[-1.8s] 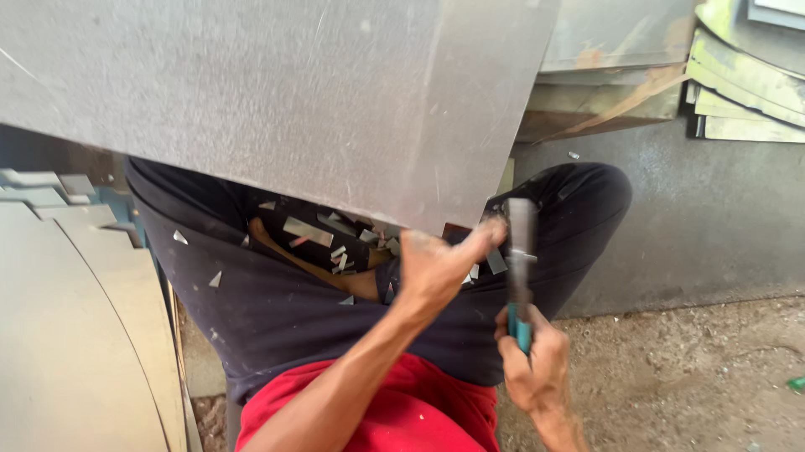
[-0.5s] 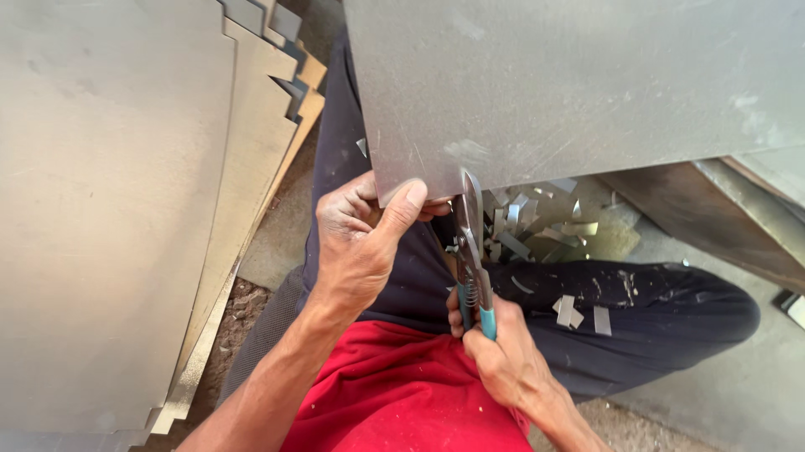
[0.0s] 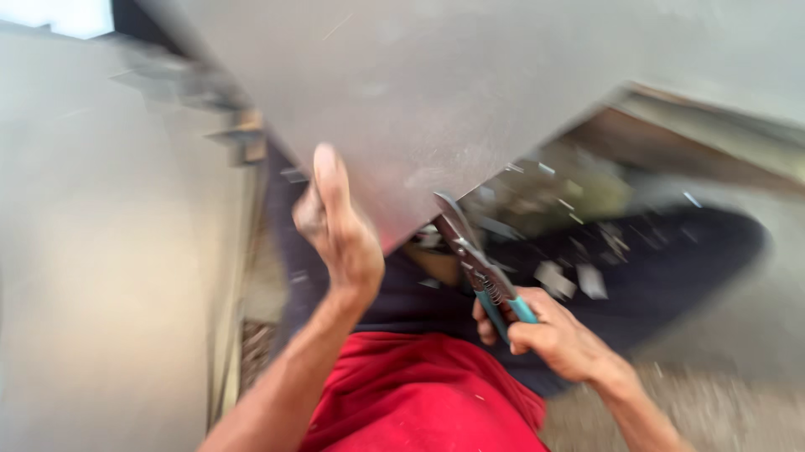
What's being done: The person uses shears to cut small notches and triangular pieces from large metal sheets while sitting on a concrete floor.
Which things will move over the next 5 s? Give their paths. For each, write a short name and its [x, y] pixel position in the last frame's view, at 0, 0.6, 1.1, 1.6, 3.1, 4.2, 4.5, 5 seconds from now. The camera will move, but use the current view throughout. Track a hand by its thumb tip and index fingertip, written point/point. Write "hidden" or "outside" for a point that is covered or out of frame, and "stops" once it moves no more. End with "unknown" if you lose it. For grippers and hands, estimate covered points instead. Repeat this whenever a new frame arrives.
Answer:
metal shears with teal handles: [481, 270] [554, 305] [548, 301] [542, 288] [475, 262] [486, 268] [489, 263] [506, 306]
large curved metal sheet: [415, 94] [455, 146] [447, 147] [434, 144] [422, 110] [428, 105] [435, 101] [433, 71]
left hand: [323, 158]/[345, 209] [548, 237]/[549, 236] [541, 246]/[543, 235] [532, 246]/[532, 237] [370, 260]/[330, 191] [423, 228]/[407, 181] [424, 224]/[408, 177] [468, 222]/[447, 185]
right hand: [514, 340]/[481, 320] [531, 382]/[515, 314] [522, 352]/[512, 327] [506, 331]/[493, 320] [533, 340]/[472, 282] [509, 348]/[474, 288] [506, 332]/[484, 301] [518, 366]/[502, 354]

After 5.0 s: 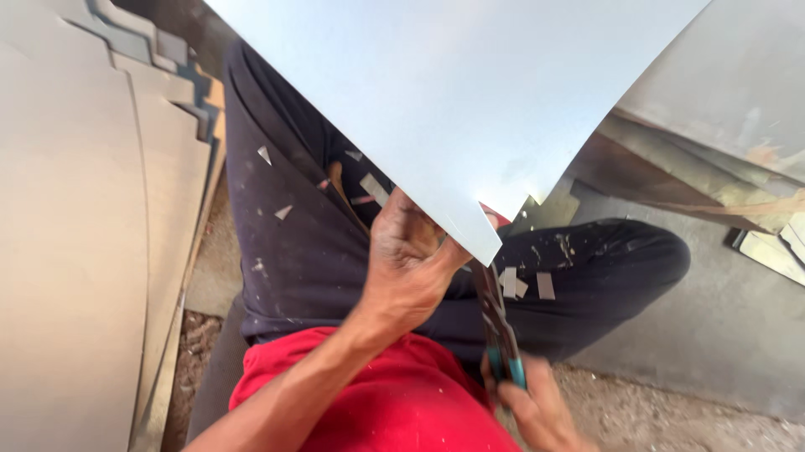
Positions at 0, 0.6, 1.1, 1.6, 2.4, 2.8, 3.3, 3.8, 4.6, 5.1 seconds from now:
metal shears with teal handles: [497, 324] [500, 328] [537, 327] [540, 325] [536, 340] [528, 338] [528, 322] [535, 325] [461, 313] [514, 367]
large curved metal sheet: [459, 88] [419, 31] [418, 99] [396, 129] [408, 138] [420, 140] [411, 140] [461, 141] [631, 134] [615, 92]
left hand: [476, 235]/[461, 196] [438, 187]/[436, 168] [521, 238]/[520, 259] [530, 258]/[518, 249] [538, 255]/[526, 252] [551, 257]/[540, 263] [546, 254]/[540, 254] [463, 206]/[465, 202] [398, 243]/[366, 236] [444, 298]/[417, 237]
right hand: [505, 385]/[489, 372] [499, 388]/[484, 373] [510, 398]/[490, 349] [519, 389]/[505, 367] [503, 404]/[492, 361] [502, 403]/[490, 362] [503, 382]/[497, 356] [500, 392]/[486, 365] [473, 404]/[459, 365] [505, 404]/[489, 385]

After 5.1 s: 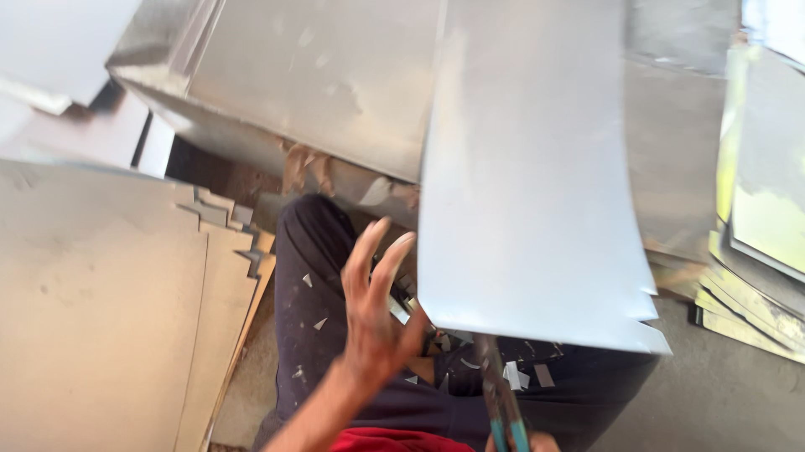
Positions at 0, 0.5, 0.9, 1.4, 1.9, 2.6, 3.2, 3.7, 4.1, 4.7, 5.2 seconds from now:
metal shears with teal handles: [498, 392] [541, 324] [506, 334] [358, 302] [391, 321] [407, 282] [405, 256] [365, 262] [383, 267] [494, 390] [486, 314]
large curved metal sheet: [528, 163] outside [455, 102] [141, 344] [88, 370] stops
large curved metal sheet with a dent: [321, 75] [321, 75] [321, 75] [321, 75] [321, 75] [420, 71] [360, 102] [349, 124] [333, 136] [472, 145] [519, 160]
left hand: [424, 293]/[401, 246] outside [371, 206]/[348, 180] outside [110, 276]/[99, 261] [79, 17]/[34, 6] [192, 157]/[194, 158] [248, 247]/[231, 242] [237, 262]/[213, 258] [404, 207]/[405, 238] [436, 220]/[441, 211]
right hand: [496, 427]/[480, 414] [522, 396]/[506, 377] [502, 391]/[485, 377] [382, 351]/[363, 350] [411, 372]/[396, 369] [440, 335]/[420, 324] [433, 304]/[423, 301] [408, 305]/[375, 288] [427, 293]/[424, 288] [489, 425]/[487, 423] [487, 379]/[467, 349]

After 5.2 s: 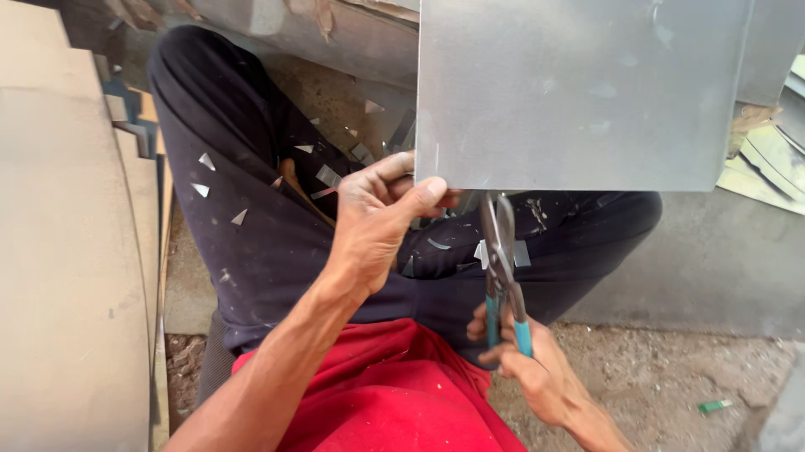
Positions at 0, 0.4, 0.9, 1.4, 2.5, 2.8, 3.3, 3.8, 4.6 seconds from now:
metal shears with teal handles: [502, 276] [514, 265] [516, 274] [540, 283] [475, 282] [453, 265] [460, 264] [522, 296] [514, 264]
large curved metal sheet with a dent: [579, 94] [555, 91] [554, 100] [488, 104] [403, 107] [368, 106] [406, 104] [414, 91] [476, 93]
left hand: [439, 181]/[444, 162] [439, 184]/[448, 166] [420, 90]/[422, 139] [564, 197]/[559, 196] [394, 235]/[375, 188] [378, 235]/[365, 201] [374, 234]/[366, 204] [383, 214]/[375, 194] [542, 204]/[535, 192]
right hand: [506, 358]/[479, 316] [528, 328]/[516, 314] [546, 333]/[541, 325] [511, 345]/[498, 312] [508, 371]/[467, 313] [492, 352]/[444, 282] [480, 318]/[479, 315] [510, 356]/[496, 348] [484, 331]/[471, 296]

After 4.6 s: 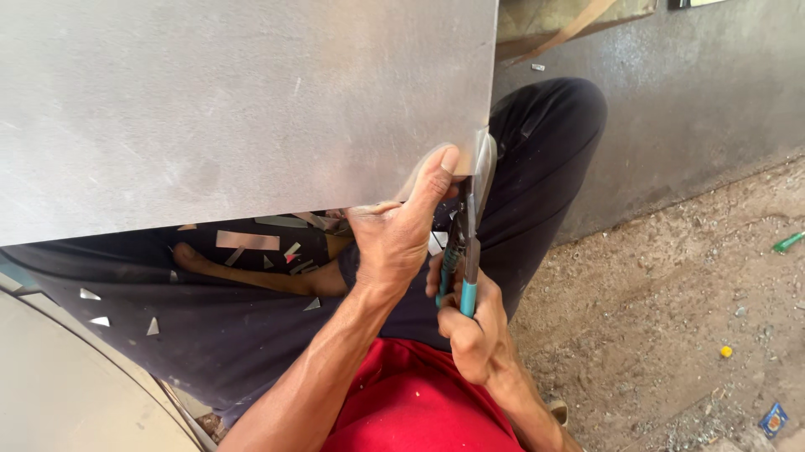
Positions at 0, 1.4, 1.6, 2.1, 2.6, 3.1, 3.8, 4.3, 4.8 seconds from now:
metal shears with teal handles: [467, 229] [450, 238] [424, 248] [287, 264] [299, 258] [438, 264] [436, 263] [430, 252] [420, 242]
large curved metal sheet with a dent: [245, 107] [37, 23] [34, 40] [53, 94] [133, 88] [176, 162] [198, 191] [186, 194] [190, 183]
left hand: [447, 165]/[441, 150] outside/[14, 271] outside [101, 277]/[121, 252] outside/[66, 295] [339, 210]/[349, 203] [360, 213]/[360, 193] [347, 226]/[353, 222] [348, 238]/[355, 217]
right hand: [451, 316]/[435, 279] [456, 309]/[447, 307] [444, 313]/[430, 306] [330, 338]/[309, 311] [348, 318]/[345, 317] [448, 364]/[415, 301] [428, 348]/[407, 304] [417, 335]/[400, 316] [398, 304]/[393, 302]

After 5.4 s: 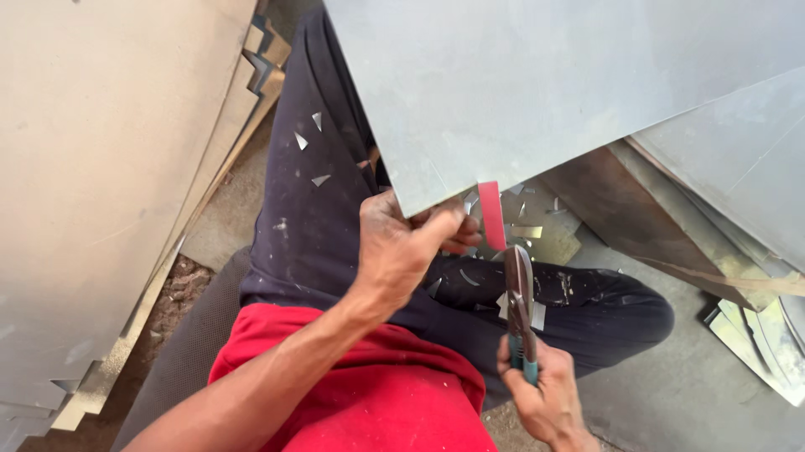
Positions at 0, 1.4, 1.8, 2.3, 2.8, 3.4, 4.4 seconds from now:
metal shears with teal handles: [519, 316] [483, 264] [489, 280] [497, 279] [497, 330] [528, 344] [538, 358]
large curved metal sheet with a dent: [528, 82] [506, 109] [529, 102] [555, 111] [548, 88] [549, 116] [548, 169]
left hand: [469, 211]/[473, 203] [396, 223]/[387, 166] [461, 212]/[453, 160] [478, 217]/[477, 171] [470, 210]/[484, 165] [530, 222]/[522, 220] [581, 294]/[576, 288]
right hand: [513, 371]/[506, 360] [503, 329]/[497, 320] [486, 375]/[462, 318] [485, 343]/[475, 325] [479, 394]/[463, 380] [492, 394]/[486, 367] [496, 409]/[494, 380]

